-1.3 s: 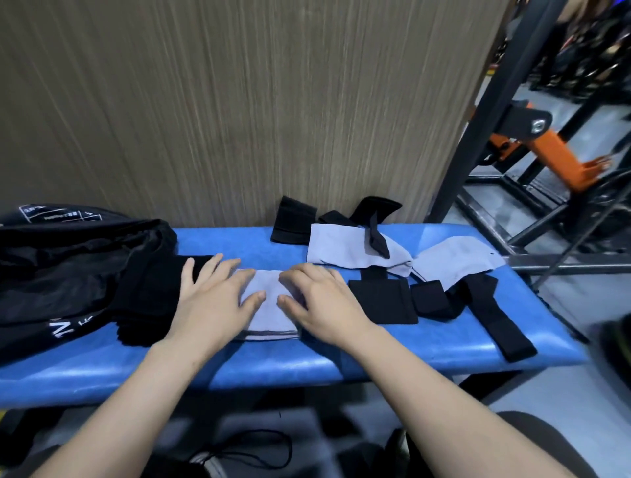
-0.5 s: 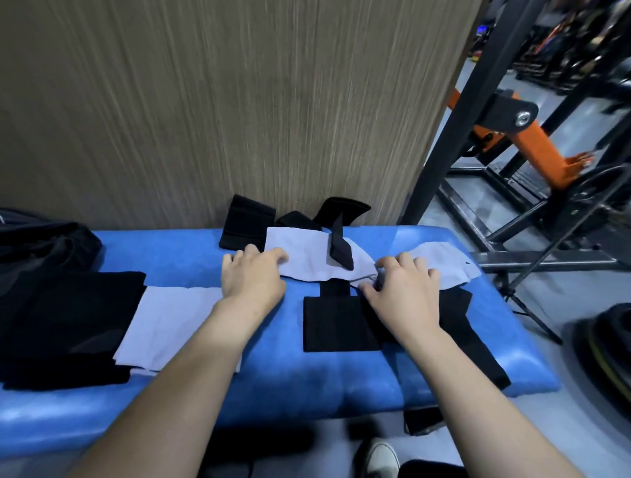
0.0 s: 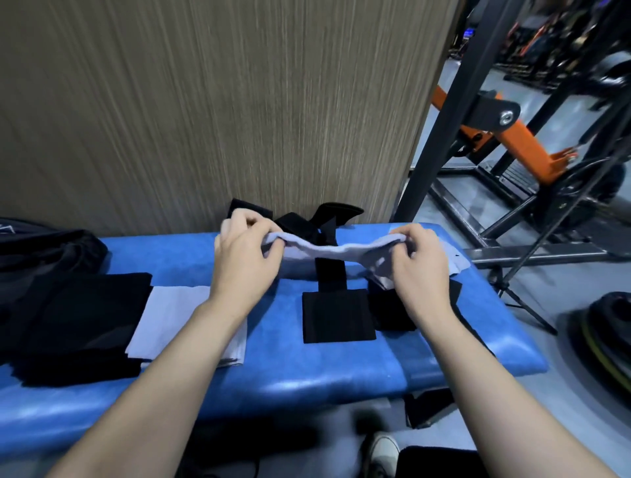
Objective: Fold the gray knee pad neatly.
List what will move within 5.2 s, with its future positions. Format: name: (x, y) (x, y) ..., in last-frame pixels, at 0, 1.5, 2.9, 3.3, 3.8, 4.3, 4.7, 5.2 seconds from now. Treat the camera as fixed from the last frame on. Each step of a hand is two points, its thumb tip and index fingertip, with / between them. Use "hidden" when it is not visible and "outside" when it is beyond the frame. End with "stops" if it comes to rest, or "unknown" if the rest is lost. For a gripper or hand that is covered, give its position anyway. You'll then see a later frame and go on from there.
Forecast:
gray knee pad: (335, 252) (345, 309) (261, 287) (207, 291) (206, 309) (207, 312) (176, 309) (176, 309)
left hand: (274, 237)/(279, 239) (283, 304)/(292, 284) (212, 293)/(216, 239) (154, 296)/(162, 284) (168, 317)/(168, 285) (186, 329)/(197, 306) (242, 301)/(253, 291) (373, 280)/(376, 268)
right hand: (403, 245)/(391, 242) (404, 273)/(408, 248) (287, 282)/(300, 241) (230, 298)/(228, 271) (224, 317)/(226, 295) (210, 337)/(213, 305) (286, 304)/(288, 291) (446, 269)/(443, 263)

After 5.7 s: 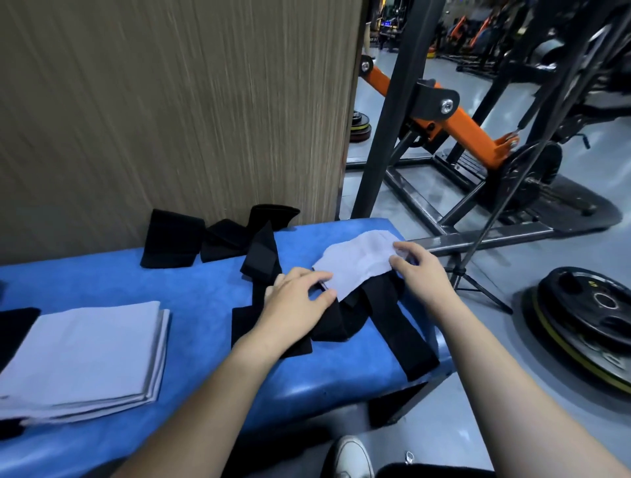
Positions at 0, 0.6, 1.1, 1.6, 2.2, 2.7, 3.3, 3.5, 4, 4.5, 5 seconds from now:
gray knee pad: (359, 259) (353, 256) (350, 251) (305, 296) (209, 286) (209, 315) (233, 315) (248, 338) (240, 346) (196, 353) (191, 365)
left hand: (330, 285)/(331, 270) (318, 264)/(322, 247) (301, 271)/(303, 240) (247, 314)/(259, 273) (144, 338)/(161, 294) (147, 335)/(164, 297) (178, 323)/(185, 286) (204, 339)/(209, 308) (213, 353)/(219, 309) (205, 333)/(219, 305) (197, 335)/(204, 297)
right hand: (390, 258)/(388, 247) (393, 261)/(401, 248) (417, 244)/(419, 228) (377, 297)/(345, 261) (292, 263)/(272, 231) (304, 293)/(286, 266) (318, 294)/(301, 271) (322, 306)/(303, 294) (305, 306)/(275, 285) (199, 346)/(199, 305) (231, 317)/(227, 293)

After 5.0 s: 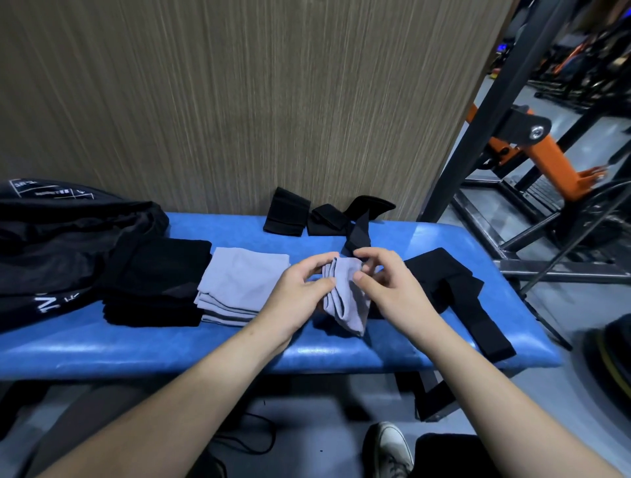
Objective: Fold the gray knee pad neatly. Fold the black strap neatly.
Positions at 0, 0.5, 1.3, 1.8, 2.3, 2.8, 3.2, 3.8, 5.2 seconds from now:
gray knee pad: (345, 293) (340, 282) (311, 286) (262, 252) (243, 274) (242, 276) (234, 274) stops
black strap with wide cuff: (362, 296) (362, 296) (362, 296) (362, 296) (362, 296) (362, 296) (362, 296) (362, 296) (377, 295)
left hand: (331, 280)/(340, 254) (315, 265)/(327, 230) (294, 272)/(314, 256) (253, 254)/(257, 219) (237, 278)/(236, 243) (233, 268)/(233, 244) (244, 272)/(246, 244) (229, 271)/(233, 245) (366, 320)/(365, 271)
right hand: (355, 273)/(354, 255) (357, 267)/(357, 240) (335, 283)/(347, 281) (286, 256)/(296, 210) (268, 282)/(264, 256) (262, 277)/(268, 256) (241, 293)/(253, 254) (227, 286)/(241, 248) (370, 314)/(377, 269)

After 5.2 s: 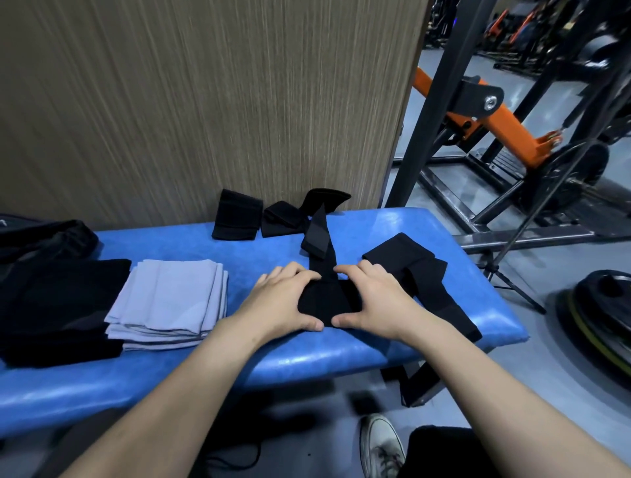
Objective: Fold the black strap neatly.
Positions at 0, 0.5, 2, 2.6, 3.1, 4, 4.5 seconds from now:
black strap with wide cuff: (326, 298) (311, 337) (282, 314) (263, 314) (273, 317) (275, 307) (269, 306)
left hand: (325, 322)/(322, 269) (307, 335)/(310, 307) (286, 283)/(277, 276) (248, 301)/(257, 283) (269, 314)/(275, 295) (266, 296)/(261, 293) (264, 297)/(281, 280)
right hand: (329, 315)/(334, 265) (318, 312)/(333, 313) (295, 314)/(281, 273) (296, 314)/(313, 276) (289, 323)/(287, 286) (288, 324)/(293, 297) (291, 307)/(287, 282)

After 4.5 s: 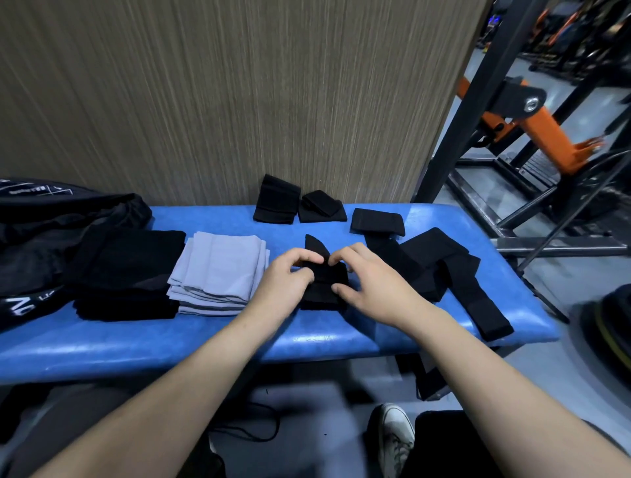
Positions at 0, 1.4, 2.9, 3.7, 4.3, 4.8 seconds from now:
black strap with wide cuff: (322, 280) (290, 274) (297, 285) stops
black strap with wide cuff: (378, 225) (378, 225) (394, 216) (358, 258) (373, 304) (385, 302)
left hand: (308, 276)/(326, 260) (319, 298)/(318, 276) (378, 204)/(372, 209) (347, 259)/(341, 237) (352, 309)/(358, 281) (401, 327)/(373, 289)
right hand: (332, 287)/(329, 264) (320, 280)/(315, 267) (395, 244)/(404, 235) (373, 266)/(375, 252) (382, 300)/(381, 277) (390, 323)/(381, 283)

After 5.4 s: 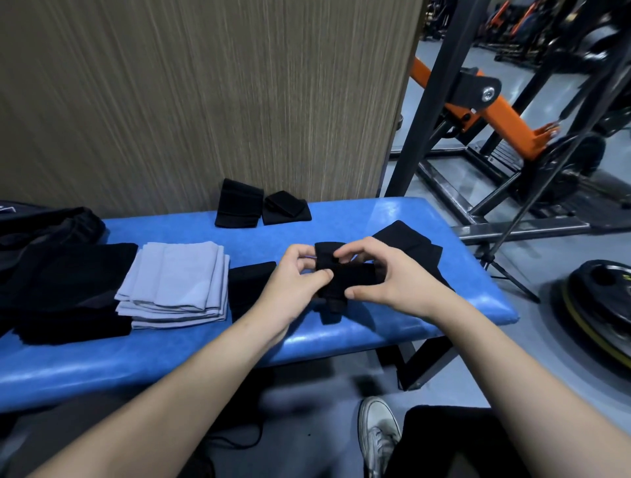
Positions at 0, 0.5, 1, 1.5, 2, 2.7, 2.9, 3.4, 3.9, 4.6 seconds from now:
black strap with wide cuff: (335, 276) (342, 274) (342, 298) (341, 290) (335, 286) (335, 288) (332, 283) (273, 271) (258, 281) (259, 273)
left hand: (335, 272)/(323, 257) (325, 277)/(332, 256) (348, 314)/(334, 273) (347, 306)/(332, 263) (343, 306)/(329, 262) (341, 293)/(328, 266) (328, 279)/(333, 257) (264, 267)/(258, 244) (254, 285)/(251, 262) (257, 316)/(256, 290)
right hand: (347, 294)/(338, 257) (351, 275)/(354, 240) (346, 311)/(342, 269) (346, 315)/(342, 277) (343, 302)/(343, 270) (356, 295)/(346, 270) (348, 281)/(342, 260) (289, 269)/(286, 259) (255, 288)/(261, 263) (264, 292)/(267, 253)

